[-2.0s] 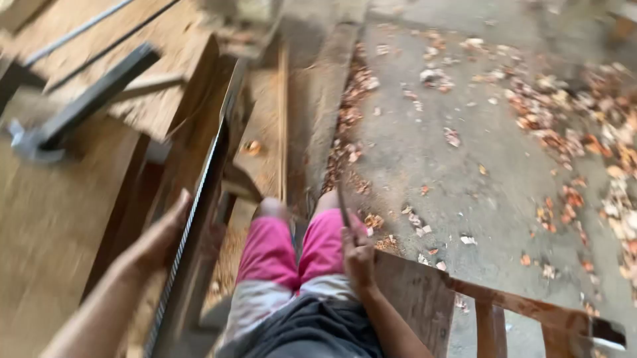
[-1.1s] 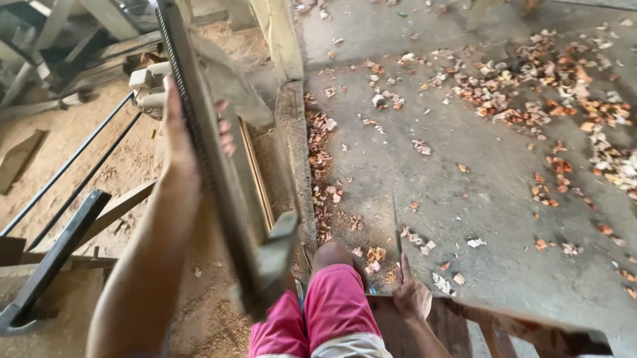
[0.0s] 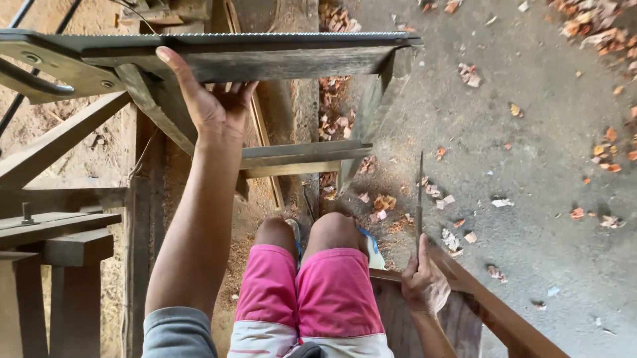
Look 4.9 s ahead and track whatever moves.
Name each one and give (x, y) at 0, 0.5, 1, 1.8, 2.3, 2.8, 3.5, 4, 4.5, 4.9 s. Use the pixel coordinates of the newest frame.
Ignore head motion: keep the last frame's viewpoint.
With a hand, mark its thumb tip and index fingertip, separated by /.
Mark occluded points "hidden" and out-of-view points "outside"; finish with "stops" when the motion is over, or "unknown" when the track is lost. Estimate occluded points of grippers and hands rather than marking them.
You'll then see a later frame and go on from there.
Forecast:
wooden saw vise stand with handsaw: (239, 62) (242, 58) (247, 54) (251, 58) (277, 65) (267, 62) (256, 65) (249, 84) (246, 96) (243, 95)
metal file with wooden handle: (419, 207) (443, 205) (452, 211) (450, 233) (471, 259) (473, 259) (476, 258) (466, 239) (446, 218) (443, 213)
left hand: (164, 63)/(196, 64) (183, 68)/(206, 56) (200, 56)/(219, 40) (194, 48)/(213, 46) (226, 62)/(245, 70) (220, 63)/(241, 67) (220, 65)/(235, 68) (198, 90)/(218, 88) (198, 104)/(209, 100) (183, 104)/(204, 94)
right hand: (413, 252)/(425, 234) (434, 251)/(448, 235) (438, 258)/(453, 242) (444, 281)/(458, 264) (461, 311)/(475, 299) unknown

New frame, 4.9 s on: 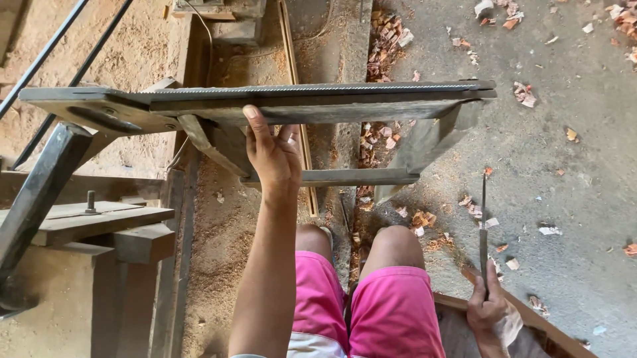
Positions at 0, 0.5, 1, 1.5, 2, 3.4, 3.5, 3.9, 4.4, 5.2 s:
wooden saw vise stand with handsaw: (304, 107) (299, 106) (299, 127) (312, 169) (321, 187) outside outside outside outside outside
metal file with wooden handle: (483, 230) (481, 227) (480, 226) (484, 235) (485, 234) (522, 271) (529, 267) (569, 243) (562, 198) (572, 146)
left hand: (245, 116)/(260, 102) (236, 116)/(248, 97) (233, 145)/(248, 122) (244, 177)/(272, 178) (385, 188)/(344, 174) outside outside outside outside outside
right hand: (478, 278)/(491, 261) (478, 276)/(492, 260) (477, 274)/(490, 258) (480, 281)/(492, 267) (480, 283)/(494, 265) (521, 317)/(530, 305) unknown

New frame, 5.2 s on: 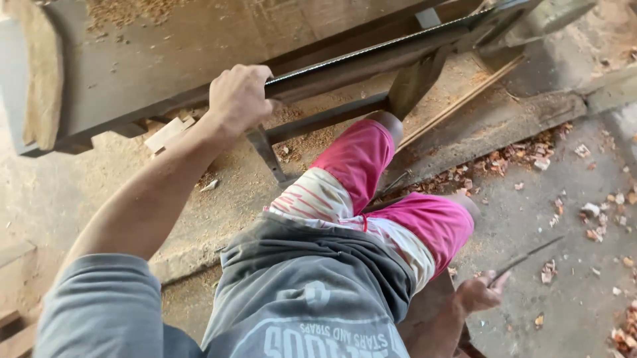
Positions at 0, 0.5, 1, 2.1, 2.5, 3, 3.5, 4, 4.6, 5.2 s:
wooden saw vise stand with handsaw: (373, 62) (361, 54) (344, 58) (311, 73) stops
metal file with wooden handle: (518, 262) (441, 146) (363, 152) (338, 159) (339, 162) (345, 171) (322, 117) (333, 156) (310, 97) (332, 152)
left hand: (277, 104)/(266, 84) (279, 99)/(265, 77) (283, 99)/(261, 78) (296, 59)/(298, 54) (295, 60)/(297, 56) (292, 63)/(294, 57) (297, 25)/(299, 24) (290, 55)/(293, 49) (301, 38)/(301, 38) (295, 56)/(296, 51)
right hand: (491, 273)/(512, 270) (436, 218)/(446, 192) (373, 223)/(382, 195) (350, 225)/(359, 200) (341, 232)/(358, 201) (353, 238)/(364, 215) (329, 185)/(339, 157) (342, 225)/(354, 198) (322, 170)/(331, 139) (340, 223)/(350, 196)

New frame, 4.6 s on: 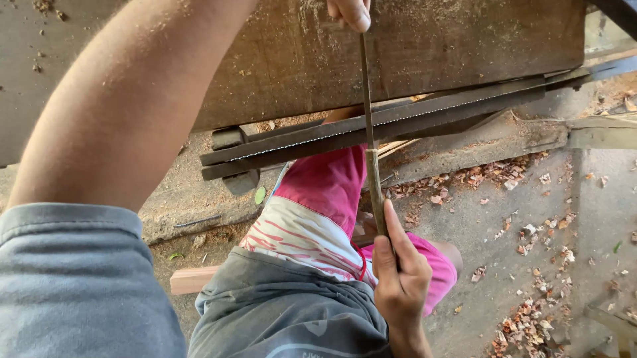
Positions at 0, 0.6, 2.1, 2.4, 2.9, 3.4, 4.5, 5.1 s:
metal file with wooden handle: (371, 151) (376, 208) (380, 185) (374, 224) (368, 160) (373, 227) (371, 226) (365, 165)
left hand: (371, 75)/(365, 69) (363, 99)/(359, 88) (365, 96)/(362, 88) (362, 118)/(364, 105) (369, 76)/(361, 72) (361, 121)/(361, 108) (362, 122)/(359, 109) (363, 59)/(361, 51)
right hand: (381, 245)/(394, 210) (389, 297)/(398, 265) (387, 276)/(398, 244) (387, 310)/(396, 278) (378, 252)/(389, 218) (385, 311)/(395, 278) (383, 307)/(393, 277) (375, 255)/(388, 221)

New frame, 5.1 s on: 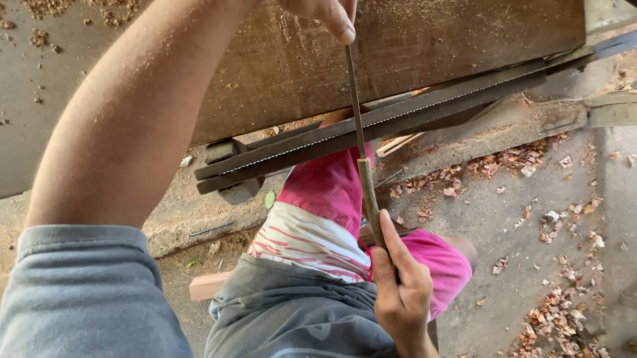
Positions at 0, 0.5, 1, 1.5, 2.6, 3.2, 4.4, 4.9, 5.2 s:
metal file with wooden handle: (363, 161) (373, 195) (371, 209) (373, 164) (414, 204) (408, 205) (382, 206) (376, 178) (380, 164)
left hand: (355, 52)/(353, 44) (362, 84)/(356, 73) (351, 102)/(353, 91) (366, 36)/(355, 33) (385, 166)/(384, 131) (366, 153)/(353, 100) (359, 95)/(360, 84) (354, 61)/(350, 52) (355, 30)/(352, 24)
right hand: (379, 254)/(390, 218) (388, 283)/(396, 249) (389, 295)/(395, 264) (387, 252)/(398, 216) (433, 281)/(440, 250) (424, 288)/(430, 257) (400, 292)/(408, 260) (393, 267)/(402, 233) (393, 259)/(402, 222)

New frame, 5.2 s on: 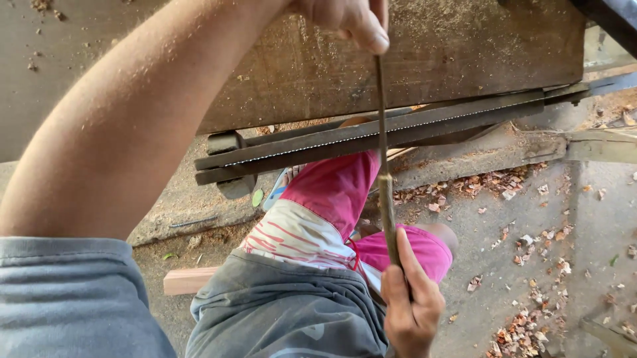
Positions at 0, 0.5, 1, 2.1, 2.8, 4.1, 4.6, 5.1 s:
metal file with wooden handle: (384, 176) (378, 213) (380, 196) (375, 220) (370, 166) (369, 187) (379, 201) (370, 220)
left hand: (372, 47)/(368, 40) (366, 108)/(362, 97) (381, 68)/(375, 60) (369, 112)/(363, 102) (367, 65)/(361, 61) (360, 74)/(353, 67) (382, 88)/(371, 83) (360, 116)/(355, 110)
right hand: (390, 267)/(401, 233) (387, 300)/(398, 271) (389, 284)/(400, 252) (386, 304)/(395, 275) (382, 254)/(392, 222) (380, 274)/(389, 241) (382, 283)/(393, 246) (382, 293)/(389, 261)

